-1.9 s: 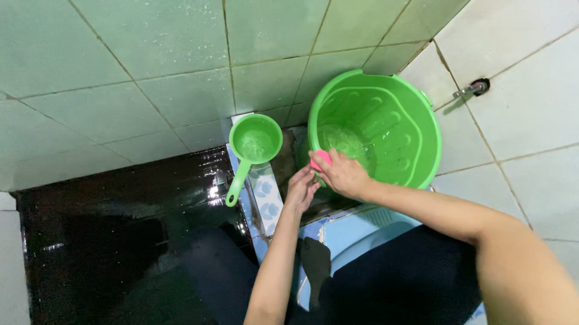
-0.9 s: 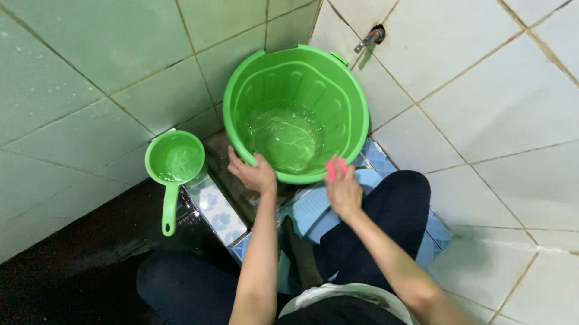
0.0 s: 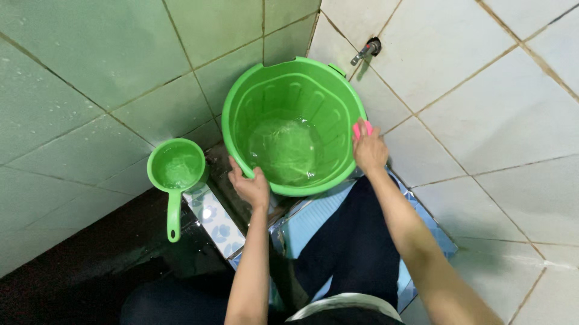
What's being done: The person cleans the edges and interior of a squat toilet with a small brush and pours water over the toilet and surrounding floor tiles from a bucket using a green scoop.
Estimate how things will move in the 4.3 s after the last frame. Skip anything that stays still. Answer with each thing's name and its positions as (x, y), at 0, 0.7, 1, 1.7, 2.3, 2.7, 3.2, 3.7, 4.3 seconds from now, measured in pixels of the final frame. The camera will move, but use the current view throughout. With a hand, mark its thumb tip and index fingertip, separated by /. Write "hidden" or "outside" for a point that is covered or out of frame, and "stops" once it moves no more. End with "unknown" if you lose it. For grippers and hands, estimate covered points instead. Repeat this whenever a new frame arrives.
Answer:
small pink scrub brush: (362, 131) (307, 169) (292, 180) (300, 127) (285, 164) (314, 142) (299, 128) (267, 145) (258, 153)
large green plastic bucket: (295, 127) (302, 127) (316, 128) (319, 144) (317, 142) (325, 139) (311, 128) (314, 131) (306, 126)
left hand: (255, 170)/(229, 155) (250, 151)/(227, 135) (254, 133)/(241, 108) (273, 140)/(273, 140) (267, 126)/(266, 117) (274, 127)/(274, 119) (272, 126)/(273, 103) (245, 137)/(238, 129) (239, 147)/(233, 141)
right hand: (353, 139)/(362, 119) (336, 163)/(335, 158) (301, 182)/(292, 177) (299, 135)/(296, 132) (285, 163)/(280, 161) (316, 150)/(313, 145) (295, 137)/(292, 131) (267, 148)/(272, 143) (256, 160)/(256, 139)

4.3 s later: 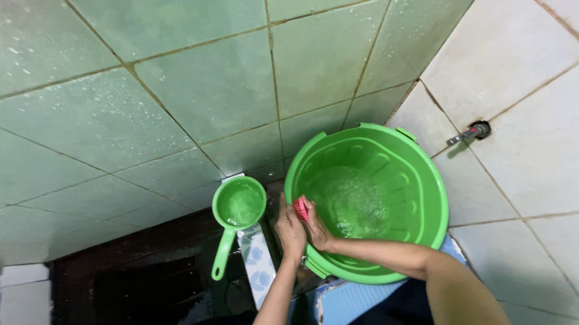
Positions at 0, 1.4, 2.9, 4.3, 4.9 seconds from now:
small pink scrub brush: (301, 209) hidden (400, 163) (374, 133) (392, 144)
large green plastic bucket: (365, 203) (358, 212) (365, 213) (366, 218) (367, 222)
left hand: (288, 207)/(282, 195) (290, 205)/(277, 192) (292, 218)/(274, 189) stops
right hand: (297, 215)/(303, 193) (402, 205)/(401, 199) (401, 172)/(388, 155) (371, 138)/(385, 121) (390, 156)/(401, 133)

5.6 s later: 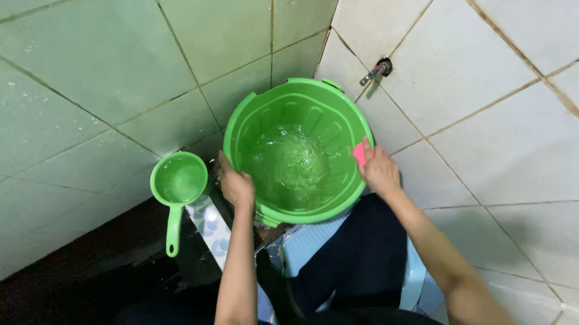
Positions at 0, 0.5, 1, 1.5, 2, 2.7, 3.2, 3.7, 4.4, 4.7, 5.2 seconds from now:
small pink scrub brush: (360, 153) (344, 183) (251, 215) (275, 223) (275, 227) (280, 222) (236, 155) (279, 76) (332, 71) (320, 68) (311, 69)
large green plastic bucket: (299, 151) (294, 153) (292, 154) (296, 157) (296, 157) (296, 157) (297, 144) (287, 134) (289, 133) (295, 139) (291, 138)
left hand: (239, 172)/(217, 150) (238, 177)/(216, 163) (232, 174)/(226, 164) (243, 193)/(250, 183) (228, 203)/(239, 195) (237, 198)/(248, 191) (232, 168)/(238, 160) (233, 144)/(218, 134) (235, 155)/(217, 137) (235, 158)/(220, 139) (234, 169)/(213, 150)
right hand: (354, 167)/(363, 142) (337, 194)/(347, 167) (254, 225)/(255, 195) (273, 234)/(271, 208) (270, 236)/(269, 209) (280, 231)/(270, 209) (232, 158)/(225, 136) (269, 86)/(275, 67) (329, 81)/(326, 67) (317, 76)/(312, 64) (312, 77)/(307, 69)

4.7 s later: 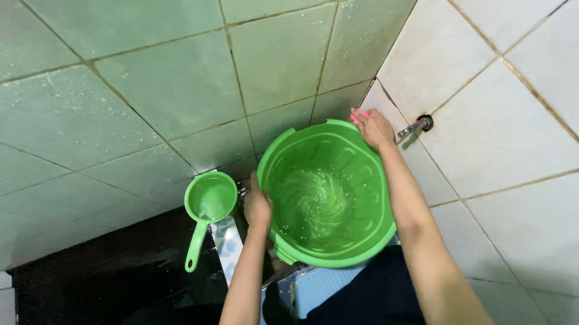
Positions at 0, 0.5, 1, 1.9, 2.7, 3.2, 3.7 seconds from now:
small pink scrub brush: (359, 116) (351, 117) (359, 119) (359, 148) (309, 148) (296, 146) (269, 179)
left hand: (263, 193)/(252, 173) (260, 204)/(244, 183) (260, 201)/(245, 180) (260, 201)/(249, 175) (264, 196)/(259, 170) (253, 193)/(248, 178) (247, 192)/(238, 182)
right hand: (356, 123)/(352, 111) (350, 124)/(346, 116) (355, 123)/(352, 116) (345, 151)/(338, 141) (302, 152)/(307, 138) (282, 153)/(296, 140) (265, 184)/(272, 167)

